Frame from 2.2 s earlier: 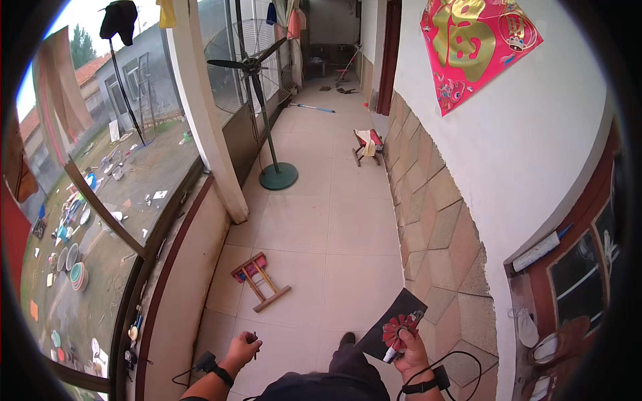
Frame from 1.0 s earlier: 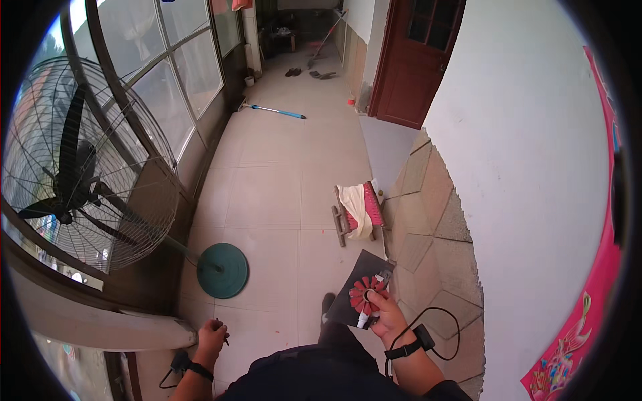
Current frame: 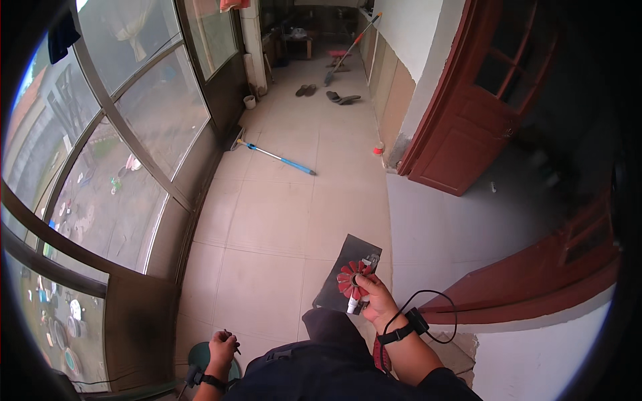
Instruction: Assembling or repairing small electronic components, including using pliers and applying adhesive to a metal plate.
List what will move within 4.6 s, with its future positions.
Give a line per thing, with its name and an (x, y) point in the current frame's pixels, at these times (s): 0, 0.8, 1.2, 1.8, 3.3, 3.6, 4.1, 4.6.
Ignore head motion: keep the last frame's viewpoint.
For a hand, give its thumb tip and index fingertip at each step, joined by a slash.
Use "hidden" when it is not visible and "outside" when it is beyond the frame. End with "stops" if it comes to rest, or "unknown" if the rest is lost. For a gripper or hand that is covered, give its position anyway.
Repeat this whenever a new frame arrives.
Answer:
black sheet with red flap disc and glue tube: (350, 277) (449, 208) (481, 220) (525, 203) (545, 289) (535, 313) (516, 363) (516, 363)
thin dark metal rod: (232, 342) (350, 178) (424, 148) (482, 167) (561, 245) (561, 257) (565, 275) (561, 302)
left hand: (233, 338)/(231, 337) (354, 177)/(353, 176) (426, 149)/(426, 148) (484, 169)/(483, 168) (561, 246)/(560, 248) (561, 259)/(560, 260) (565, 277)/(564, 278) (560, 304)/(559, 304)
right hand: (358, 279)/(353, 270) (474, 185)/(467, 185) (506, 197)/(503, 197) (547, 193)/(543, 193) (565, 282)/(563, 285) (555, 309)/(553, 312) (538, 334)/(530, 333) (553, 293)/(546, 294)

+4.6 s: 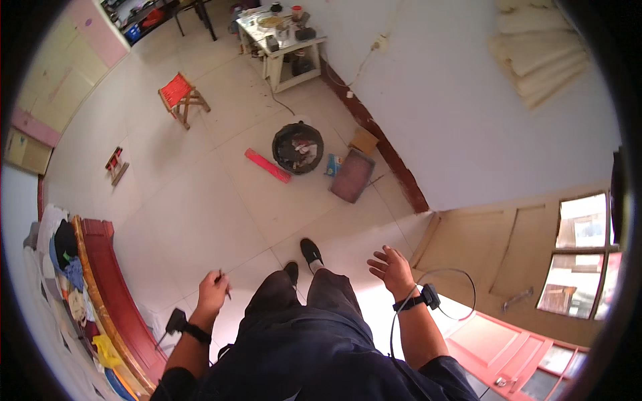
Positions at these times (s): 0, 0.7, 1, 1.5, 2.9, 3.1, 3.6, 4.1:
thin dark metal rod: (225, 285) (425, 341) (452, 361) (484, 340) (553, 240) (555, 224) (523, 190) (510, 139)
left hand: (227, 277)/(227, 279) (430, 337)/(434, 332) (459, 355)/(461, 352) (484, 334)/(480, 334) (552, 233)/(550, 237) (553, 219)/(551, 225) (524, 191)/(522, 192) (513, 140)/(509, 140)
right hand: (387, 248)/(383, 248) (424, 354)/(416, 345) (447, 372)/(444, 365) (487, 348)/(486, 344) (557, 248)/(554, 245) (559, 228)/(556, 226) (551, 189)/(548, 191) (541, 170)/(539, 172)

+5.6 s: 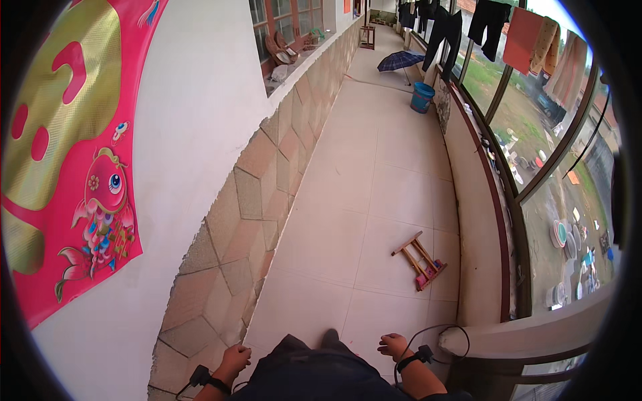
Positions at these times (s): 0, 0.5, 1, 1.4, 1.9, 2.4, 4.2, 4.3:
left hand: (250, 351)/(250, 354) (292, 230)/(290, 232) (325, 148)/(322, 152) (332, 136)/(330, 140) (352, 85)/(350, 87) (351, 77)/(350, 79) (362, 40)/(360, 40) (362, 40)/(361, 40)
right hand: (381, 337)/(380, 338) (406, 247)/(404, 251) (412, 188)/(411, 192) (409, 125)/(409, 129) (411, 116)/(411, 120) (404, 82)/(404, 85) (390, 52)/(390, 54) (390, 52)/(390, 54)

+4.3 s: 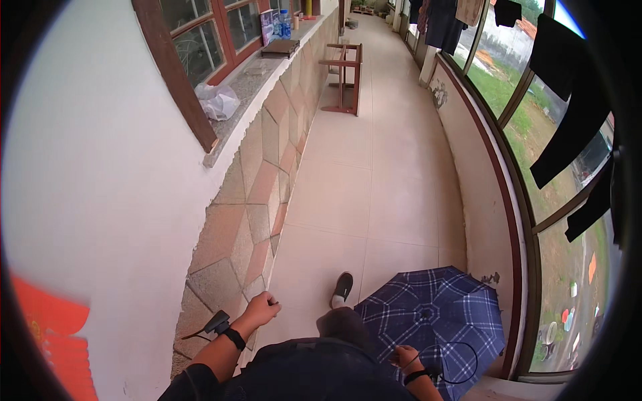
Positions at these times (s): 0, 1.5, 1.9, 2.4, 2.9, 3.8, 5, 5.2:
left hand: (280, 306)/(273, 307) (369, 95)/(370, 98) (376, 74)/(374, 77) (374, 55)/(371, 56) (369, 44)/(367, 45) (364, 30)/(363, 32) (340, 22)/(340, 24) (328, 17)/(328, 19)
right hand: (398, 346)/(396, 347) (445, 112)/(444, 116) (431, 91)/(431, 94) (415, 70)/(415, 73) (399, 49)/(399, 52) (390, 32)/(391, 34) (350, 16)/(350, 18) (342, 16)/(343, 17)

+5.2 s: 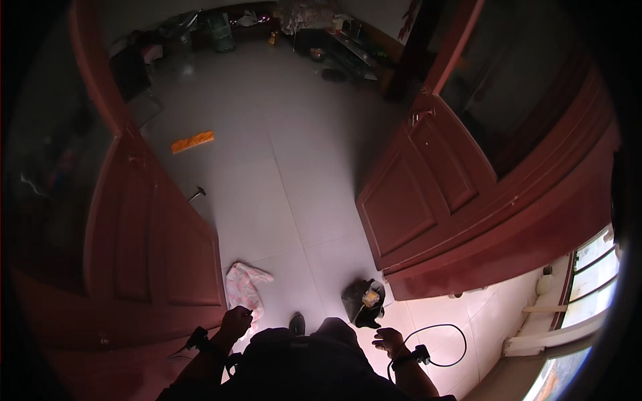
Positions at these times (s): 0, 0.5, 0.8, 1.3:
thin dark metal rod: hidden (238, 248) (230, 220) (235, 117)
left hand: (250, 317)/(250, 314) (240, 249)/(240, 251) (231, 220)/(231, 222) (233, 117)/(233, 121)
right hand: (378, 330)/(376, 332) (355, 232)/(355, 235) (335, 171)/(335, 174) (321, 125)/(320, 129)

